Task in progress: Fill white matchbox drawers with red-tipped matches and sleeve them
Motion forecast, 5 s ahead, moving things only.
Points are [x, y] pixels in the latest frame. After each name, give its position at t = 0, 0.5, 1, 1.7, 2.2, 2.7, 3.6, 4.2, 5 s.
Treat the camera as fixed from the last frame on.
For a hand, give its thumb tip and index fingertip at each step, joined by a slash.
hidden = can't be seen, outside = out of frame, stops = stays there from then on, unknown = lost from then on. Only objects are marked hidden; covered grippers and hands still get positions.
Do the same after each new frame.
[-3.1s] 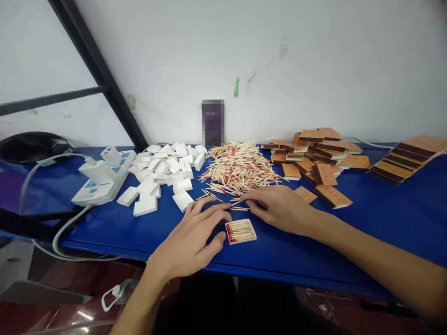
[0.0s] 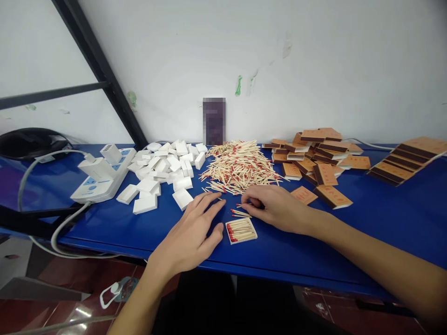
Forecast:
left hand: [221, 224]/[229, 202] [226, 228]/[234, 207] [221, 223]/[231, 207] [220, 226]/[233, 209] [223, 226]/[231, 203] [225, 226]/[234, 206] [208, 208]/[204, 224] [220, 222]/[211, 234] [235, 235]/[234, 214]
right hand: [243, 204]/[247, 208] [252, 198]/[253, 204] [240, 205]/[241, 210] [242, 198]/[244, 204] [238, 205]/[238, 209] [239, 206]/[235, 208] [246, 202]/[232, 206] [251, 204]/[246, 209] [246, 210]/[244, 202]

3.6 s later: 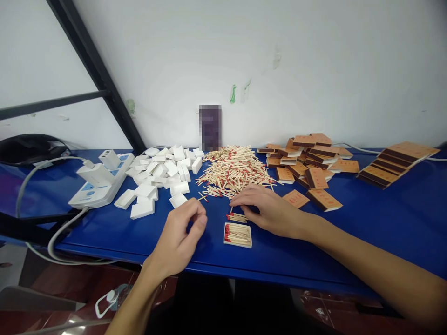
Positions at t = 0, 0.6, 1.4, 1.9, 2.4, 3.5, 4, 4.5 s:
small bunch of red-tipped matches: [237, 218] [237, 218] [239, 217] [236, 217] [235, 217] [235, 231] [236, 232] [238, 230]
left hand: [205, 212]/[201, 228] [216, 226]/[207, 238] [231, 238]/[230, 218] [231, 249]/[228, 235] [232, 253]/[229, 235] [233, 244]/[228, 233] [233, 248]/[237, 230] [229, 239]/[240, 234]
right hand: [242, 206]/[228, 209] [247, 208]/[242, 212] [242, 213]/[240, 206] [238, 222]/[241, 216] [244, 221]/[244, 218] [245, 235]/[251, 234] [256, 213]/[252, 212] [304, 211]/[286, 200]

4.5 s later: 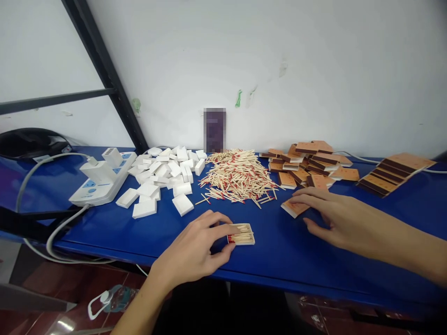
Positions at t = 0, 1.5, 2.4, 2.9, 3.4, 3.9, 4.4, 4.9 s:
orange-brown matchbox sleeve: [295, 206] [264, 237] [265, 236] [266, 236] [252, 240] [250, 238] [249, 243] [336, 202]
small bunch of red-tipped matches: [241, 234] [239, 236] [241, 236] [242, 234] [234, 239] [232, 237] hidden hidden
left hand: [232, 242]/[242, 237] [233, 244]/[241, 231] [236, 247]/[242, 229] [235, 247]/[252, 243] [239, 254]/[245, 222] [241, 253]/[227, 246] [239, 259]/[231, 253] [222, 233]/[225, 234]
right hand: [306, 217]/[287, 205] [265, 249]/[252, 232] [267, 250]/[253, 230] [268, 250]/[253, 228] [254, 255]/[237, 232] [253, 250]/[236, 234] [253, 255]/[238, 249] [340, 216]/[328, 199]

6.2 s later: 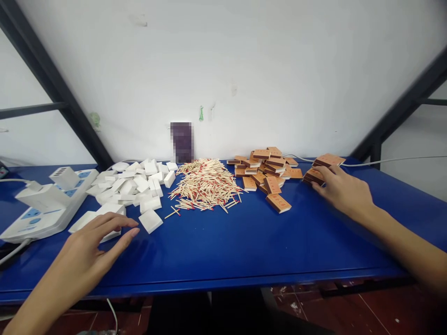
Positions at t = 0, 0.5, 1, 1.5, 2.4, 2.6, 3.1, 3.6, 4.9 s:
white matchbox drawer: [151, 221] [151, 223] [174, 232] [199, 242] [196, 242] [196, 241] [196, 253] stops
orange-brown matchbox sleeve: [279, 203] [264, 209] [258, 213] [259, 213] stops
left hand: [137, 232]/[137, 229] [155, 232]/[157, 225] [175, 242]/[182, 245] [205, 254]/[214, 245] [195, 248]/[197, 228] [191, 244]/[193, 228] [189, 267]/[194, 247] [190, 276]/[194, 254] [182, 234]/[183, 220]
right hand: [313, 179]/[316, 171] [282, 209]/[273, 201] [254, 211]/[248, 211] [225, 209]/[229, 210] [216, 229]/[207, 224] [214, 232]/[210, 230] [212, 233]/[210, 237] [210, 231]/[204, 231] [210, 229]/[206, 231]

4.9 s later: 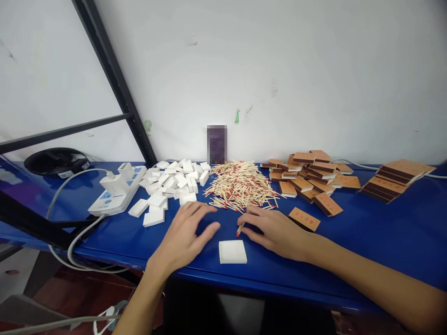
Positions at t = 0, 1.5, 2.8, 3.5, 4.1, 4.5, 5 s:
small bunch of red-tipped matches: [240, 229] [234, 220] [235, 222] [232, 229] [234, 230] [235, 232] [238, 232]
left hand: [218, 227]/[219, 215] [209, 229]/[227, 219] [219, 228]/[225, 221] [213, 233]/[225, 237] [219, 233]/[238, 226] [229, 254]/[234, 229] [229, 266]/[235, 243]
right hand: [245, 228]/[239, 229] [237, 219]/[238, 224] [242, 227]/[237, 232] [237, 228]/[231, 234] [244, 231]/[236, 222] [245, 234]/[251, 236] [274, 207]/[272, 208]

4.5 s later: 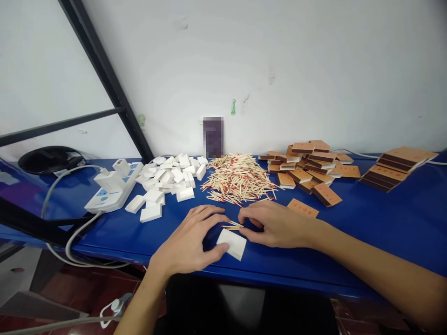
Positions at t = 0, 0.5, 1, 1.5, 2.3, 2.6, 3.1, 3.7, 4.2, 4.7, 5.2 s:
left hand: [226, 246]/[231, 222] [226, 258]/[231, 236] [225, 233]/[233, 220] [217, 230]/[227, 218] [228, 230]/[233, 214] [230, 233]/[233, 210] [234, 232]/[235, 209] [229, 226]/[230, 213] [228, 223]/[230, 211] [232, 230]/[233, 209] [232, 230]/[234, 216]
right hand: [242, 226]/[248, 228] [272, 198]/[269, 199] [250, 212]/[257, 215] [259, 212]/[250, 219] [236, 204]/[230, 204] [240, 208]/[235, 210] [242, 210]/[232, 212] [247, 211]/[236, 218] [241, 209]/[238, 212] [255, 200]/[249, 204] [253, 205]/[254, 209]

